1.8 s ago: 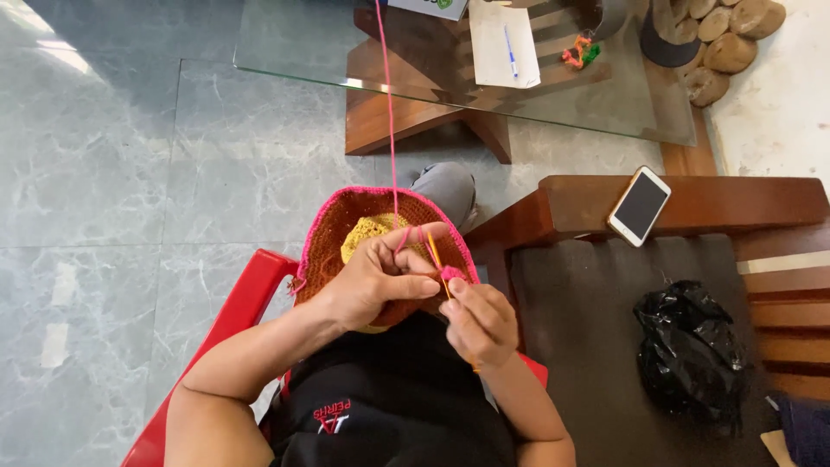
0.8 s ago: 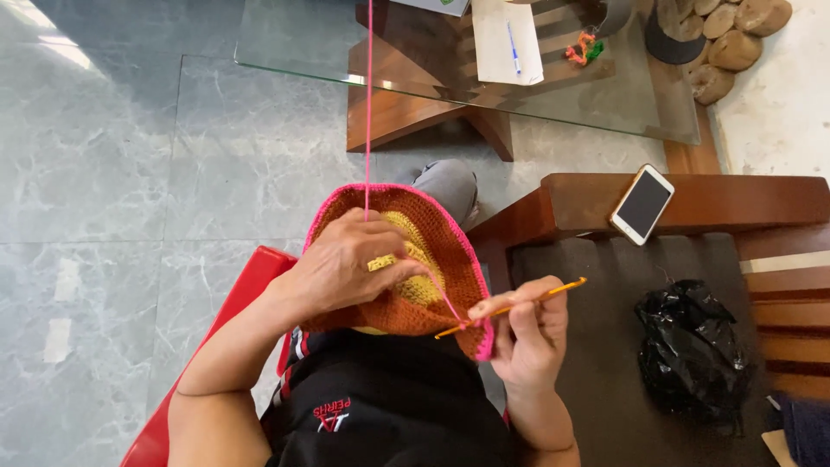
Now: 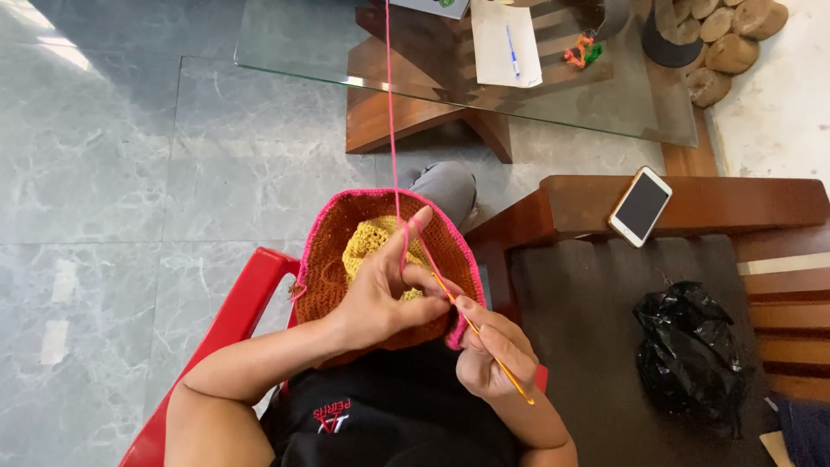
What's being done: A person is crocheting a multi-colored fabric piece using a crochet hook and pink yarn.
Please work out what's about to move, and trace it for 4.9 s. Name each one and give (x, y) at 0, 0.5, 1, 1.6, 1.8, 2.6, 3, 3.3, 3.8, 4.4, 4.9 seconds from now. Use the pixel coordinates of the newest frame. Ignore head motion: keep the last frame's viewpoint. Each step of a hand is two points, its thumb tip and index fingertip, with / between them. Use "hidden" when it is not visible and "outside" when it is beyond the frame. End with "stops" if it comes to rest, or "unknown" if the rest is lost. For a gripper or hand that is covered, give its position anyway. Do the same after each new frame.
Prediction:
orange crochet hook: (480, 336) (454, 307) (543, 324) (530, 312) (532, 315) (466, 302) (468, 305) (473, 315) (457, 320) (454, 313) (551, 319)
left hand: (449, 305)/(428, 208) (440, 295)/(424, 204) (433, 296)/(435, 206) (441, 271)/(449, 258) (442, 272)/(445, 268) (447, 282)/(453, 268) (443, 294)/(452, 262) (448, 294)/(457, 262) (446, 296)/(456, 262) (440, 287)/(444, 270) (434, 278)/(442, 256)
right hand: (481, 339)/(488, 334) (456, 319)/(463, 318) (545, 328)/(561, 323) (529, 316)/(540, 306) (526, 314)/(539, 313) (456, 280)/(447, 279) (462, 283)/(453, 283) (460, 286)/(451, 279) (452, 282)/(444, 285) (459, 274)/(452, 273) (567, 329)/(504, 299)

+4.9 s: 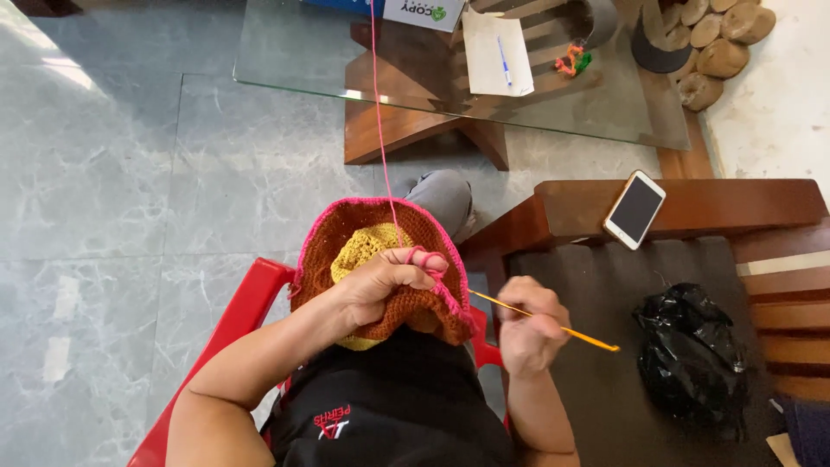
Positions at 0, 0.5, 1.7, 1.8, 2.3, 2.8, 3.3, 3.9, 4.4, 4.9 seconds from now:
orange crochet hook: (545, 322) (505, 306) (488, 280) (488, 281) (473, 278) (499, 312) (483, 316) (493, 307) (501, 293) (435, 282)
pink yarn strand: (383, 153) (383, 154) (366, 144) (366, 135) (374, 147) (373, 148) (382, 154) stops
left hand: (431, 285)/(438, 263) (429, 282)/(434, 264) (426, 270)/(380, 176) (403, 246)/(351, 163) (418, 290)/(399, 173) (426, 269)/(389, 178) (394, 235)/(423, 238) (435, 293)/(435, 216) (429, 288)/(436, 222) (432, 292)/(438, 233)
right hand: (560, 330)/(499, 303) (485, 296)/(466, 290) (465, 275)/(463, 272) (469, 277)/(466, 274) (463, 281)/(467, 274) (473, 294)/(478, 289) (449, 309)/(452, 304) (474, 293)/(470, 283) (503, 287)/(489, 292) (439, 299)/(439, 299)

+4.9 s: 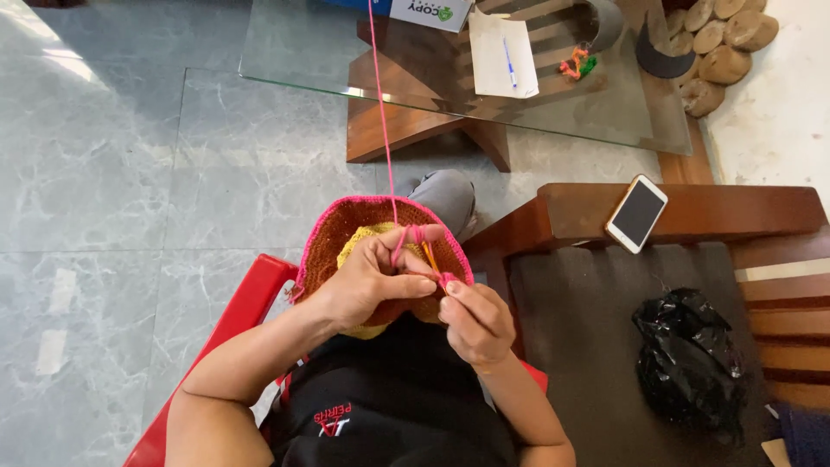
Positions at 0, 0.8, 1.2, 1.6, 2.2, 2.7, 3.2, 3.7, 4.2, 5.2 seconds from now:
orange crochet hook: (441, 280) (498, 294) (498, 307) (511, 315) (449, 305) (501, 313) (519, 302) (502, 318) (477, 317) (496, 298)
brown, yellow and pink crocheted hat: (383, 263) (393, 266) (396, 268) (397, 274) (385, 267) (382, 268) (401, 275) (387, 268) stops
pink yarn strand: (388, 149) (385, 153) (378, 147) (381, 153) (387, 154) (376, 153) (356, 147) (395, 154) (390, 155) (381, 156)
left hand: (438, 290)/(445, 230) (428, 277)/(437, 267) (407, 275)/(410, 180) (390, 266)/(438, 231) (445, 315)/(439, 216) (440, 301)/(449, 242) (407, 246)/(402, 250) (447, 325)/(432, 204) (437, 308)/(455, 243) (445, 310)/(456, 243)
right hand: (445, 297)/(444, 298) (504, 291)/(491, 294) (513, 306)/(496, 306) (521, 320)/(508, 313) (460, 319)/(456, 322) (507, 319)/(494, 313) (526, 301)/(515, 300) (501, 317)/(491, 318) (481, 320)/(476, 316) (495, 287)/(486, 292)

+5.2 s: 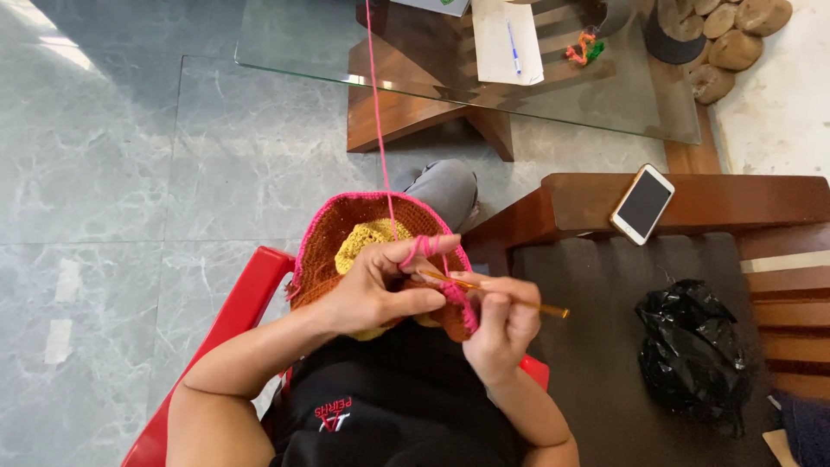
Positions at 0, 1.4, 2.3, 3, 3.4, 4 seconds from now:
orange crochet hook: (498, 294) (512, 289) (471, 314) (503, 294) (517, 306) (449, 308)
left hand: (446, 307)/(458, 238) (438, 305)/(455, 243) (438, 294)/(442, 248) (433, 281)/(453, 230) (430, 322)/(416, 187) (433, 315)/(427, 202)
right hand: (498, 283)/(488, 288) (530, 286)/(514, 287) (477, 338)/(476, 326) (517, 294)/(503, 294) (524, 312)/(518, 301) (478, 322)/(456, 326)

